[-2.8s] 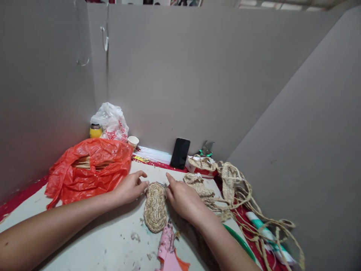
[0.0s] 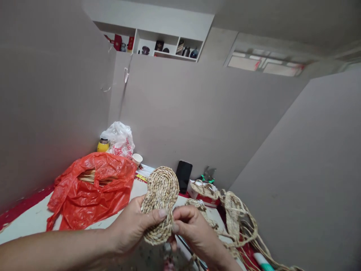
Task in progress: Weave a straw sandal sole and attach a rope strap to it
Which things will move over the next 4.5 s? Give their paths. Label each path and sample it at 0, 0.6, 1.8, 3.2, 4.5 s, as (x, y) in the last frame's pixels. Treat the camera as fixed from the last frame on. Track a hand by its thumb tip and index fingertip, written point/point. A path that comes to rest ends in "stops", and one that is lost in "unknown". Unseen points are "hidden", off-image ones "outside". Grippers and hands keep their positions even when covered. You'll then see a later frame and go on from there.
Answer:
woven straw sole: (160, 205) (157, 199) (157, 205) (144, 204) (137, 218)
left hand: (171, 211)/(172, 212) (167, 208)/(166, 206) (174, 207)/(176, 206) (156, 213)/(154, 210) (174, 200)/(168, 202)
right hand: (173, 227)/(171, 230) (180, 214)/(170, 229) (175, 212)/(173, 218) (178, 194)/(177, 209) (194, 199)/(173, 208)

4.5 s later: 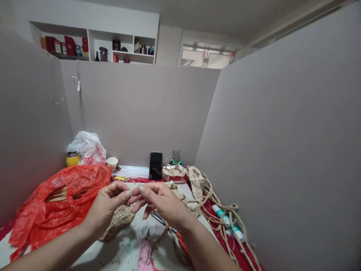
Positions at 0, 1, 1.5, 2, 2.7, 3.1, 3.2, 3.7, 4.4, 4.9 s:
pale straw sandal with T-strap: (196, 183) (196, 183) (196, 183) (196, 183) (192, 182) (191, 167) (186, 170) (139, 199) (141, 207) (145, 205)
left hand: (131, 191)/(129, 195) (129, 184)/(128, 188) (132, 190)/(130, 191) (124, 180)/(124, 188) (145, 223)/(152, 219) (144, 215)/(150, 203) (143, 208)/(147, 196) (140, 195)/(145, 189) (141, 201)/(144, 190) (142, 200)/(145, 199)
right hand: (138, 185)/(128, 198) (153, 171)/(138, 185) (149, 171)/(136, 176) (141, 177)/(133, 169) (195, 171)/(197, 168) (196, 157)/(197, 157) (188, 158)/(190, 159) (155, 193)/(149, 185) (145, 201)/(146, 206) (151, 204)/(150, 205)

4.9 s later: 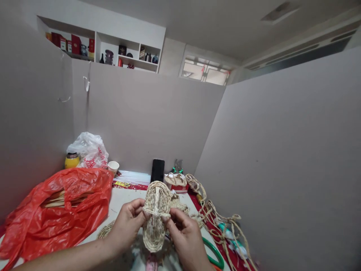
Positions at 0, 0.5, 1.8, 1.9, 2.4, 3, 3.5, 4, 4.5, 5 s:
woven straw sole: (106, 231) (106, 231) (122, 233) (121, 235) (136, 214) (137, 212) (131, 210) (132, 212) stops
pale straw sandal with T-strap: (156, 216) (158, 209) (161, 210) (161, 212) (158, 216) (169, 199) (206, 197) (204, 207) (206, 205) (204, 198)
left hand: (154, 211)/(155, 210) (156, 211)/(157, 212) (118, 232)/(115, 224) (119, 231)/(116, 223) (141, 209)/(136, 204) (138, 211)/(133, 205) (132, 210)/(129, 205) stops
right hand: (163, 216)/(160, 216) (162, 214)/(162, 217) (162, 217)/(161, 217) (162, 217)/(160, 217) (158, 219)/(157, 221) (173, 205)/(173, 203) (211, 195)/(212, 194) (213, 198)/(215, 197) (207, 200)/(209, 200) (194, 209)/(189, 196)

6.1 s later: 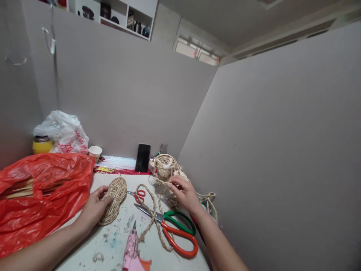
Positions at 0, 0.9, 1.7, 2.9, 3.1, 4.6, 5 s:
woven straw sole: (113, 200) (114, 201) (112, 196) (107, 196) stops
tan straw sandal with rope straps: (165, 169) (170, 175) stops
pink hot glue gun: (133, 254) (133, 254) (133, 254) (133, 254) (133, 254) outside outside
left hand: (116, 196)/(114, 191) (115, 196)/(114, 191) (111, 192)/(110, 184) (130, 213)/(126, 216) (125, 210)/(121, 215) (117, 208)/(122, 206) (132, 217)/(129, 225)
right hand: (168, 184)/(168, 187) (172, 181)/(172, 177) (162, 192)/(158, 181) (147, 213)/(137, 196) (153, 218)/(136, 192) outside unknown

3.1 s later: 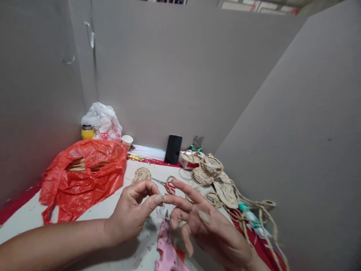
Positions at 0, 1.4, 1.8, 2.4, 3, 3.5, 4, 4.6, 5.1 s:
pink hot glue gun: (168, 252) outside outside hidden (326, 257) (245, 259) (238, 255) (242, 256) (242, 256)
short braided straw rope: (169, 180) (169, 180) (188, 217) (177, 232) (138, 120) (136, 71) (135, 123) hidden (64, 214)
left hand: (163, 197)/(158, 201) (151, 193)/(155, 192) (165, 204)/(162, 211) (160, 147)/(153, 154) outside/(80, 8) unknown
right hand: (198, 213)/(174, 182) outside/(170, 262) unknown

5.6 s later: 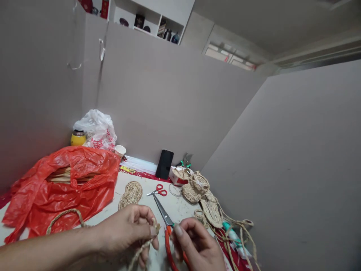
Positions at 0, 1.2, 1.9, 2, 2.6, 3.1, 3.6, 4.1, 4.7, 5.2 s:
short braided straw rope: (79, 216) (97, 220) (102, 219) (102, 219) (103, 217) (105, 217) (103, 218) (105, 217) (105, 218) (108, 218)
left hand: (165, 233)/(156, 230) (163, 228)/(161, 233) (158, 236)/(160, 238) (159, 236)/(160, 242) (157, 242)/(160, 253) (169, 242)/(160, 244) (165, 235)/(154, 231) (165, 226)/(155, 229) (163, 225)/(155, 231) (161, 233)/(154, 234)
right hand: (174, 227)/(176, 233) (166, 226)/(165, 230) (155, 238)/(159, 243) (156, 237)/(159, 243) (155, 240)/(161, 250) (156, 239)/(156, 244) (153, 243)/(149, 242) (161, 239)/(152, 243) (161, 236)/(156, 240) (160, 231)/(159, 234)

